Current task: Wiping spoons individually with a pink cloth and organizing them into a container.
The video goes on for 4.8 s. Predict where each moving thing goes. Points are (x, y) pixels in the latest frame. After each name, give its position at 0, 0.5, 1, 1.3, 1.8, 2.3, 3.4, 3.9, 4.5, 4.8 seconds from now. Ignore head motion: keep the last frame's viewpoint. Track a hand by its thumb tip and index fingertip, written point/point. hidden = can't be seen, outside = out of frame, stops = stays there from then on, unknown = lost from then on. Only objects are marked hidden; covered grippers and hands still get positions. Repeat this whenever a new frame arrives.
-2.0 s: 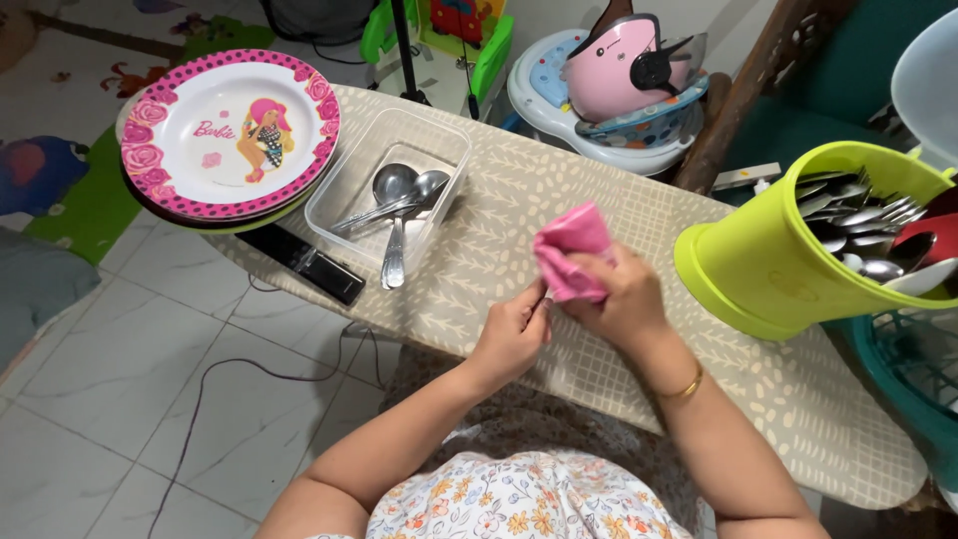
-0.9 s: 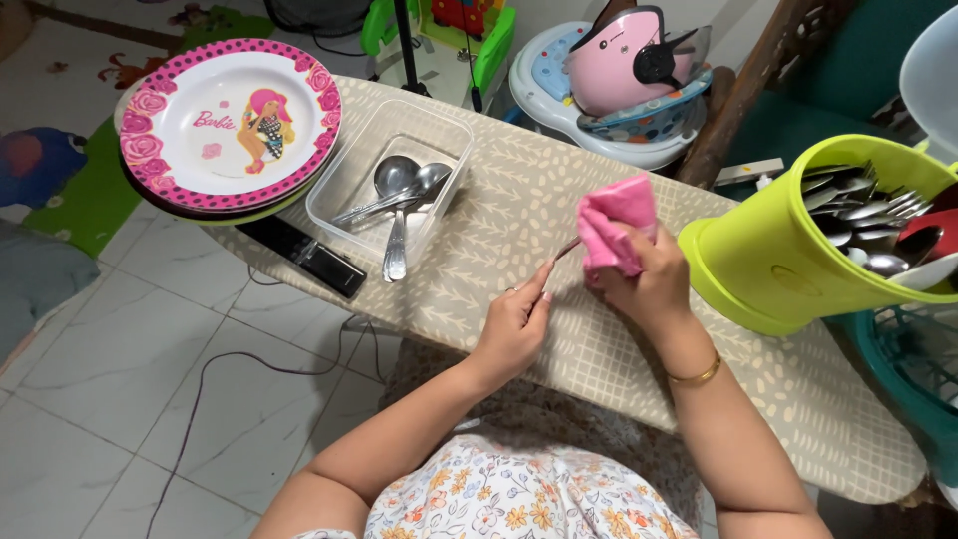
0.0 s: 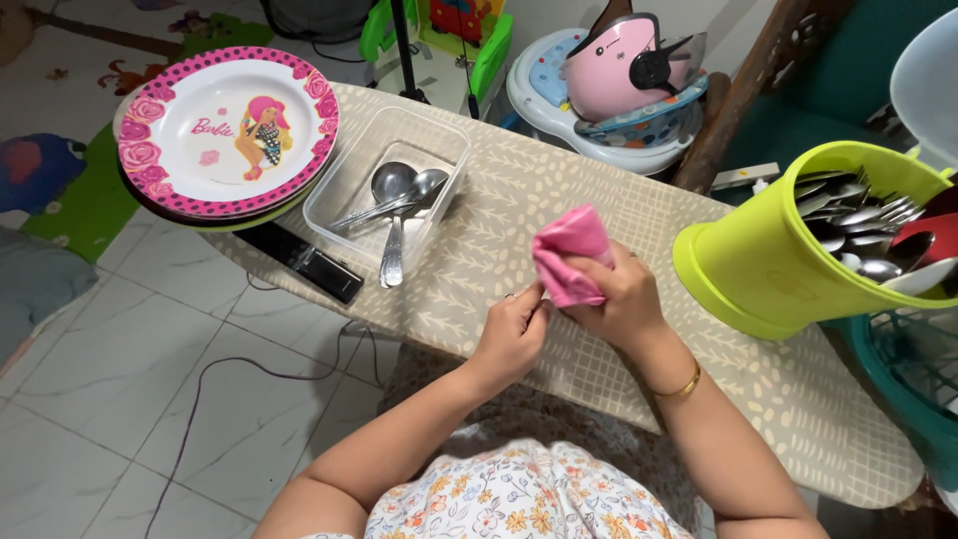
pink cloth: (572, 255) (608, 228) (587, 243) (615, 229) (564, 258) (608, 230) (597, 233) (563, 264) (620, 229) (627, 222)
metal spoon: (542, 296) (559, 260) (554, 273) (563, 260) (560, 264) (557, 268) (546, 264) (550, 266) (556, 267) (575, 276)
left hand: (545, 304)/(551, 270) (547, 305)/(552, 270) (547, 307)/(553, 271) (548, 306)/(553, 268) (545, 307)/(552, 289) (544, 303)/(554, 271) (538, 298)/(546, 267) (539, 299)/(554, 282) (540, 295)/(553, 274) (555, 310)/(568, 287)
right hand: (562, 287)/(563, 247) (574, 274)/(576, 230) (570, 283)/(574, 235) (579, 271)/(587, 223) (560, 291)/(566, 250) (572, 276)/(577, 230) (575, 279)/(572, 241) (563, 289)/(559, 260) (579, 268)/(582, 233) (590, 263)/(592, 225)

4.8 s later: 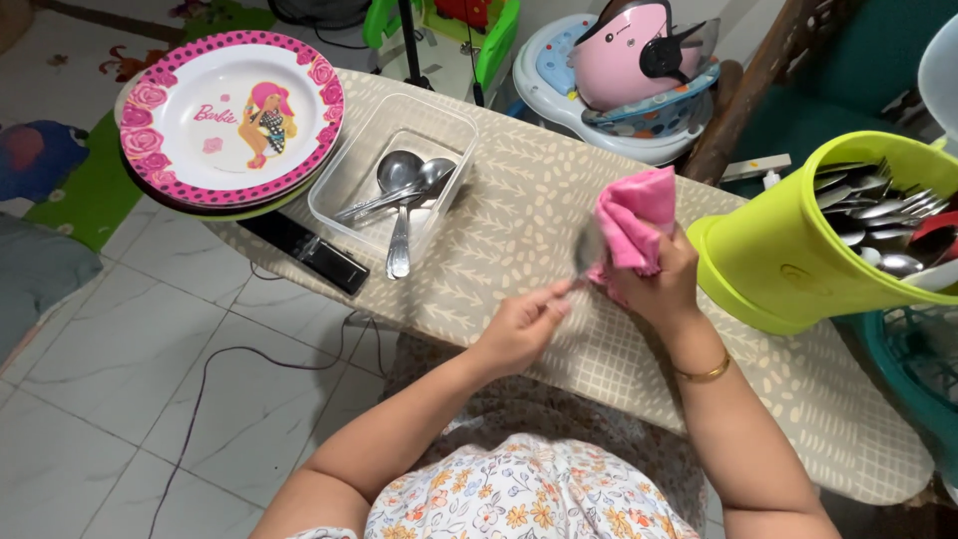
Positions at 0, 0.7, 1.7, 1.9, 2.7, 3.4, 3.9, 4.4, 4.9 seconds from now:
pink cloth: (635, 219) (627, 228) (605, 241) (604, 250) (606, 248) (617, 227) (617, 229) (591, 250) (603, 236)
metal spoon: (581, 273) (584, 282) (573, 286) (571, 295) (573, 295) (581, 285) (580, 285) (562, 297) (564, 292)
left hand: (559, 306)/(573, 284) (565, 312)/(586, 308) (563, 310)/(581, 304) (566, 314)/(580, 306) (566, 316)/(578, 314) (567, 312)/(579, 313) (566, 314)/(578, 317) (558, 313)/(565, 318) (560, 313)/(573, 311)
right hand: (596, 259)/(599, 221) (588, 272)/(592, 232) (577, 288)/(583, 243) (581, 278)/(581, 237) (581, 266)/(581, 235) (585, 262)/(582, 225) (588, 269)/(586, 226) (569, 281)/(569, 240) (581, 263)/(592, 232)

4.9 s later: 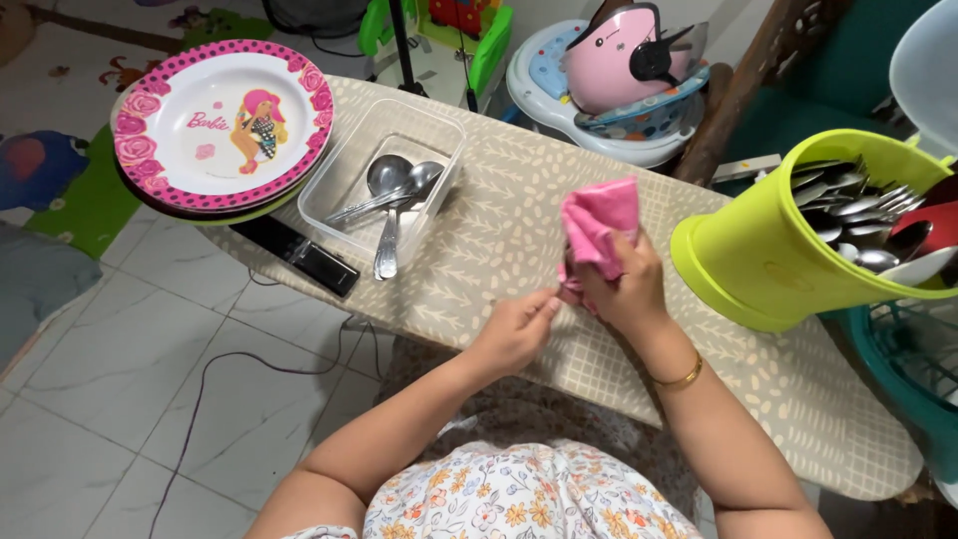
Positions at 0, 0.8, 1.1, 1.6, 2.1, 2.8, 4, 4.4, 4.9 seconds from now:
pink cloth: (599, 229) (576, 288) (556, 230) (550, 226) (565, 233) (580, 233) (568, 253) stops
metal spoon: (561, 286) (598, 212) (858, 232) (912, 197) (913, 172) hidden hidden hidden hidden
metal spoon: (401, 190) hidden hidden hidden hidden hidden (424, 191) (420, 186) (480, 158)
left hand: (557, 308)/(570, 306) (681, 203)/(695, 186) (835, 222)/(895, 196) (844, 198)/(905, 154) (877, 239)/outside (834, 292)/(867, 219) (386, 199)/(390, 197) (381, 192)/(383, 186) (450, 212)/(455, 199)
right hand: (577, 257)/(588, 225) (546, 290)/(542, 250) (555, 287)/(547, 245) (550, 302)/(546, 256) (548, 299)/(527, 260) (576, 255)/(560, 228) (555, 282)/(542, 249) stops

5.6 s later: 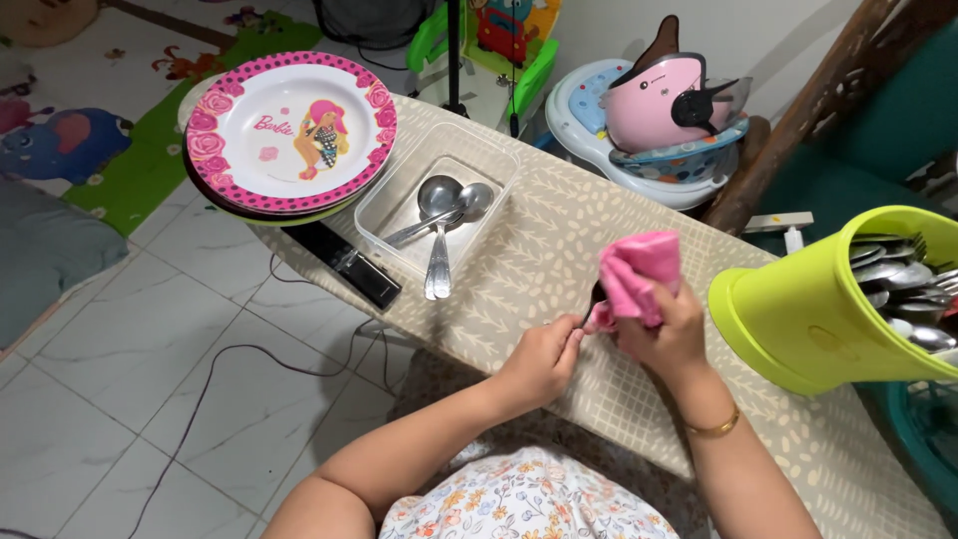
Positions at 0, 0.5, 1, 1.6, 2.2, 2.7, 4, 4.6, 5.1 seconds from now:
pink cloth: (638, 275) (604, 289) (666, 264) (639, 270) (642, 269) (602, 290) (639, 267) (628, 277) (617, 282)
metal spoon: (590, 310) (570, 323) (592, 304) (583, 299) (584, 299) (568, 328) (585, 299) (585, 300) (578, 309)

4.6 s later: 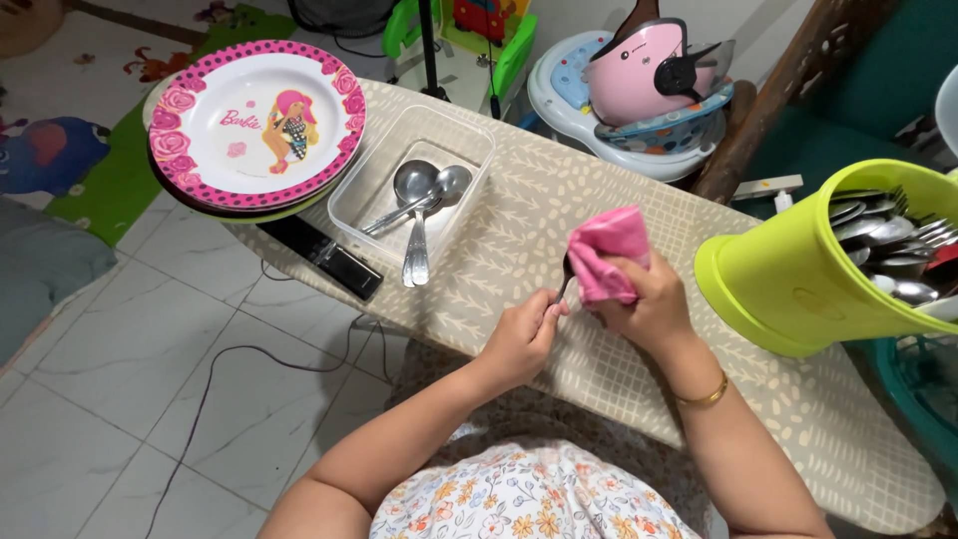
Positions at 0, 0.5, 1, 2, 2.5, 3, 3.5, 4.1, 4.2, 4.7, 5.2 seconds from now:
pink cloth: (606, 253) (596, 259) (616, 244) (571, 273) (641, 230) (586, 262) (623, 239) (619, 239) (621, 240) (585, 264) (621, 239)
metal spoon: (566, 280) (559, 289) (566, 278) (577, 264) (571, 271) (556, 293) (568, 274) (567, 273) (567, 271) (556, 294) (563, 267)
right hand: (585, 293)/(593, 261) (581, 294)/(588, 260) (594, 288)/(604, 249) (581, 291)/(584, 259) (596, 276)/(604, 244) (577, 294)/(580, 265) (588, 278)/(593, 245) (593, 283)/(601, 254) (595, 277)/(604, 249) (575, 297)/(577, 267) (592, 280)/(597, 247)

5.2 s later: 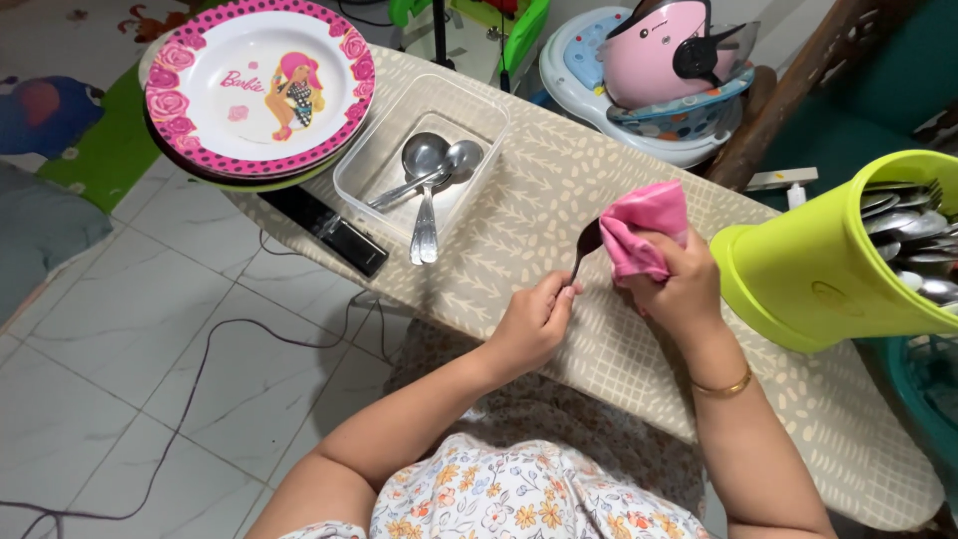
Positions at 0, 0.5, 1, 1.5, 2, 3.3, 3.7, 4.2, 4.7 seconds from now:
pink cloth: (642, 229) (600, 253) (634, 231) (632, 234) (623, 239) (632, 241) (630, 239) (633, 235) (689, 216)
metal spoon: (579, 256) (565, 277) (579, 260) (582, 262) (579, 263) (580, 261) (579, 262) (579, 259) (606, 273)
right hand: (609, 271)/(616, 237) (591, 284)/(597, 255) (611, 278)/(613, 243) (617, 276)/(613, 244) (610, 270)/(606, 239) (610, 274)/(601, 241) (613, 270)/(605, 239) (612, 274)/(610, 243) (659, 244)/(669, 208)

